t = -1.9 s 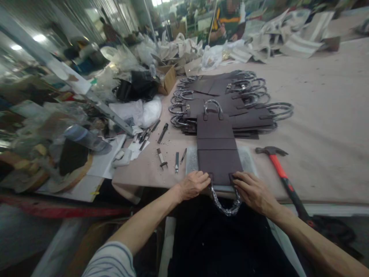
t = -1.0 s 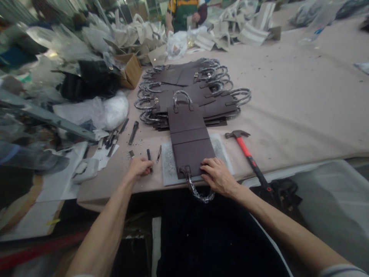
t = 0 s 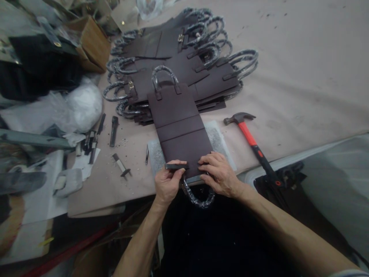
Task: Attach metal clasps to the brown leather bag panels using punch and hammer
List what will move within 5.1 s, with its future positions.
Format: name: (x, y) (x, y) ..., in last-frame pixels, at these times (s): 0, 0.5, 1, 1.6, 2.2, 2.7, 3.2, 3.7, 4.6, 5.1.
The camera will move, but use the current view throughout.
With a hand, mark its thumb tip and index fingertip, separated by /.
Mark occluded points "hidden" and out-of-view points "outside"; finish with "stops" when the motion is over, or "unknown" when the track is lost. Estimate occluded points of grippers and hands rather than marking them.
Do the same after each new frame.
claw hammer with red and black handle: (254, 146) (254, 146) (254, 146) (252, 146) (258, 143) (299, 184) (247, 168) (248, 142) (251, 149) (251, 149)
flat dark metal slot punch: (176, 166) (181, 169) (184, 170) (186, 168) (188, 170) (188, 168) (187, 170) (187, 171) (172, 164) (183, 166)
left hand: (183, 168)/(181, 163) (185, 170)/(186, 166) (187, 170)/(190, 165) (189, 170)/(191, 166) (189, 169)/(192, 165) (189, 169)/(192, 165) (189, 169)/(191, 165) (192, 170)/(192, 166) (179, 165)/(180, 160) (188, 166)/(190, 163)
right hand: (202, 176)/(198, 172) (201, 176)/(198, 172) (202, 178)/(199, 171) (252, 153)/(254, 147) (256, 147)/(252, 158) (288, 210)/(276, 202) (249, 183)/(263, 191) (229, 156)/(227, 144) (200, 171)/(196, 158) (200, 171)/(196, 158)

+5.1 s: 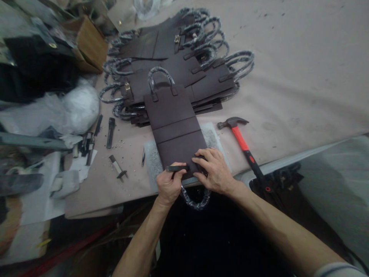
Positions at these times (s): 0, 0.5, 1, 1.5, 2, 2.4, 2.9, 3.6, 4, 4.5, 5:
claw hammer with red and black handle: (246, 151) (246, 151) (246, 148) (249, 152) (282, 194) (250, 192) (250, 148) (250, 152) stops
flat dark metal slot punch: (177, 168) (182, 168) (184, 170) (184, 172) (185, 169) (186, 170) (185, 170) hidden hidden (128, 174) (128, 174)
thin metal hole punch: (143, 157) (143, 157) (143, 157) (143, 157) (143, 157) (143, 157) (143, 157) (143, 157) (143, 157) (136, 152) (177, 164)
left hand: (183, 168)/(185, 165) (185, 167)/(187, 165) (188, 168)/(190, 165) stops
right hand: (195, 173)/(191, 160) (195, 172)/(192, 161) (239, 151)/(243, 143) (241, 154)/(245, 159) (257, 216)/(258, 208) (244, 204)/(255, 210) (248, 149)/(249, 156) (199, 172)/(194, 158) stops

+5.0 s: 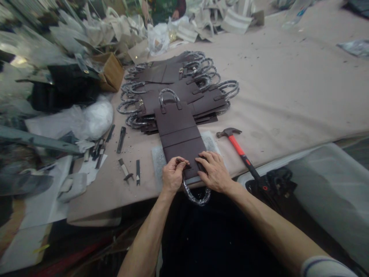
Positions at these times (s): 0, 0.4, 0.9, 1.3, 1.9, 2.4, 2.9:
claw hammer with red and black handle: (242, 155) (242, 155) (242, 155) (241, 154) (242, 163) (230, 169) (242, 148)
thin metal hole punch: (182, 162) (183, 163) (188, 165) (189, 165) stops
left hand: (185, 160)/(185, 161) (183, 162)/(185, 162) (188, 166)/(192, 165) (190, 166)/(193, 165) stops
right hand: (199, 172)/(196, 160) (199, 172)/(196, 159) (219, 159)/(218, 149) (236, 157)/(239, 158) (230, 173)/(235, 179) (229, 172)/(239, 179) (235, 151)/(235, 150)

